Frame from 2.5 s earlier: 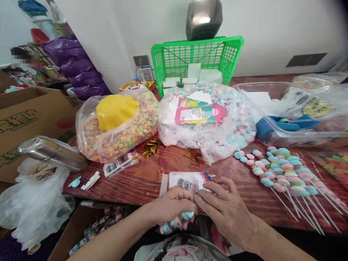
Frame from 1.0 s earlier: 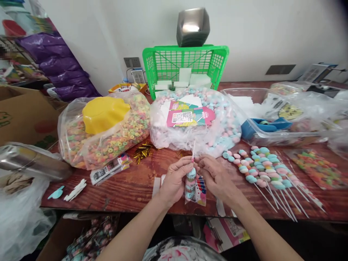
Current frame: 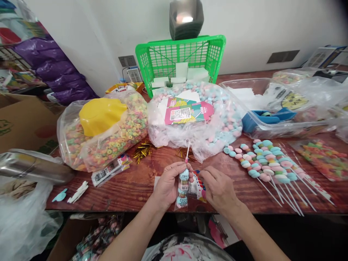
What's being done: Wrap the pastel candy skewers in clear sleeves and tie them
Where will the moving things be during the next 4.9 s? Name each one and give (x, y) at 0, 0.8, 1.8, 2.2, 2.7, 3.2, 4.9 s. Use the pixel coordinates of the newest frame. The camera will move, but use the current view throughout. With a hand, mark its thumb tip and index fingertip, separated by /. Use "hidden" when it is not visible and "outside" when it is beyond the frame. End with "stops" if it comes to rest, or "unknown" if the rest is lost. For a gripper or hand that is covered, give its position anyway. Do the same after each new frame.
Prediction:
pastel candy skewer in clear sleeve: (183, 187) (189, 188) (177, 231) (190, 224) (211, 214) outside hidden
gold twist tie: (196, 172) (189, 172) hidden hidden hidden hidden hidden
left hand: (188, 166)/(189, 167) (196, 174)/(198, 183) (196, 254)/(200, 244) (201, 186)/(218, 174) (199, 173)/(196, 172) (106, 255)/(112, 253) (182, 182)/(186, 185)
right hand: (208, 177)/(200, 180) (199, 177)/(196, 172) (210, 242)/(203, 243) (209, 185)/(204, 185) (209, 190)/(217, 199) (205, 209)/(209, 219) unknown

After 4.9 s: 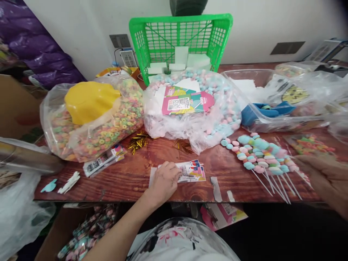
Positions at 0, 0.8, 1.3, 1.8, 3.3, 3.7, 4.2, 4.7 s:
mostly blue candy skewer: hidden hidden (216, 169) (201, 178) (199, 192) (205, 197) (206, 195) (207, 205)
clear printed sleeve: (186, 172) (185, 170) (181, 171) (184, 172) (196, 197) (209, 205) (213, 203) (211, 213)
left hand: (178, 173)/(182, 176) (181, 172)/(180, 175) (180, 172)/(182, 174) (183, 175)/(183, 178) (203, 213)/(198, 198) (214, 233)/(203, 211) (218, 229)/(209, 206) (213, 241)/(211, 206)

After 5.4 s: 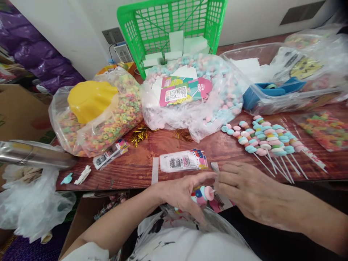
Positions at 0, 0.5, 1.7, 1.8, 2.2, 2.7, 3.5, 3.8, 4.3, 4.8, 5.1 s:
mostly blue candy skewer: (197, 196) (188, 193) (185, 190) (184, 190) (174, 207) (163, 195) (148, 180) (166, 179) (170, 179) (175, 188) (167, 210)
clear printed sleeve: (193, 198) (187, 194) (185, 191) (183, 190) (173, 208) (162, 196) (148, 181) (166, 180) (170, 180) (175, 189) (166, 210)
gold twist tie: hidden hidden hidden hidden hidden hidden (182, 142) (182, 150) (182, 167) stops
left hand: (214, 234)/(225, 182) (206, 187)/(211, 187) (200, 175)/(198, 187) (198, 174)/(194, 186) (196, 190)/(187, 199) (180, 178)/(179, 187) (158, 160)/(159, 169) (179, 160)/(177, 168) (181, 163)/(179, 172) (191, 177)/(186, 185) (191, 217)/(190, 216)
right hand: (224, 191)/(216, 197) (219, 175)/(207, 179) (201, 170)/(200, 175) (208, 169)/(207, 172) (200, 184)/(196, 188) (186, 171)/(187, 180) (185, 145)/(183, 148) (183, 162)/(170, 159) (189, 167)/(186, 156) (189, 177)/(194, 182) (202, 216)/(191, 220)

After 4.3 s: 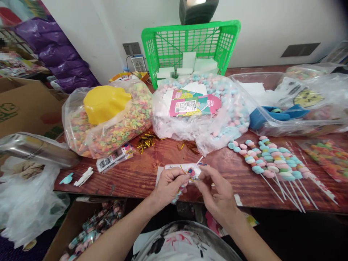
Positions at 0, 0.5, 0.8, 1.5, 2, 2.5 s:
mostly blue candy skewer: (180, 191) (185, 202) (179, 225) (205, 162) (194, 201) hidden
clear printed sleeve: (179, 192) (185, 203) (178, 226) (205, 162) (194, 203) hidden
left hand: (193, 176)/(188, 185) (203, 192)/(196, 200) (207, 237)/(203, 236) (209, 170)/(214, 157) (205, 185)/(208, 167) (152, 204)/(156, 196)
right hand: (199, 181)/(197, 170) (201, 192)/(204, 198) (217, 237)/(203, 241) (215, 154)/(211, 157) (198, 175)/(199, 184) (219, 205)/(215, 213)

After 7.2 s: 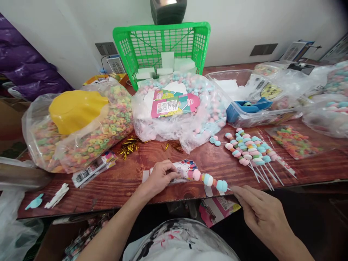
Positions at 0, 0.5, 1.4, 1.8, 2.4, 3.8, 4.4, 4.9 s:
pink and blue candy skewer: (207, 180) (204, 181) (197, 191) (198, 200) (196, 178) (176, 181) (181, 193) (161, 220)
clear printed sleeve: (178, 172) (180, 172) (188, 192) (189, 203) (188, 180) (176, 183) (181, 195) (161, 221)
left hand: (180, 174)/(178, 176) (179, 176)/(183, 179) (204, 210)/(201, 195) (202, 250)/(195, 216) (197, 193)/(193, 183) (181, 168)/(185, 172) (186, 176)/(194, 176) (184, 202)/(178, 213)
right hand: (245, 197)/(231, 189) (245, 197)/(229, 188) (238, 195)/(220, 191) (236, 193)/(219, 189) (237, 181)/(223, 184) (194, 164)/(188, 151) (188, 174)/(181, 175) (187, 195)/(180, 194)

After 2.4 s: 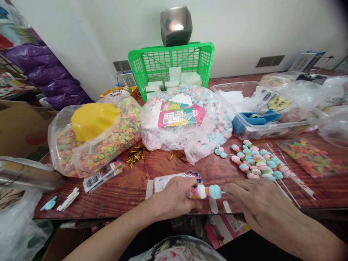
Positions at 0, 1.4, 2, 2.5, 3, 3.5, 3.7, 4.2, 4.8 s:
pink and blue candy skewer: (200, 191) (180, 193) (185, 206) (164, 233) (150, 214) (138, 199) (152, 182) (163, 164) (161, 165)
clear printed sleeve: (192, 193) (180, 195) (184, 208) (163, 235) (149, 216) (138, 202) (152, 184) (163, 166) (161, 167)
left hand: (201, 207)/(197, 197) (185, 180)/(189, 183) (189, 188)/(198, 189) (187, 216)/(181, 228) (157, 188)/(158, 198) (146, 179)/(148, 185) (156, 164)/(162, 167) (171, 150)/(172, 154) (168, 154)/(168, 158)
right hand: (244, 198)/(228, 200) (198, 176)/(192, 163) (192, 186)/(184, 187) (191, 208)/(183, 207) (171, 170)/(173, 176) (176, 156)/(175, 159) (176, 154)/(178, 157) (177, 156)/(176, 159) (175, 159)/(175, 161)

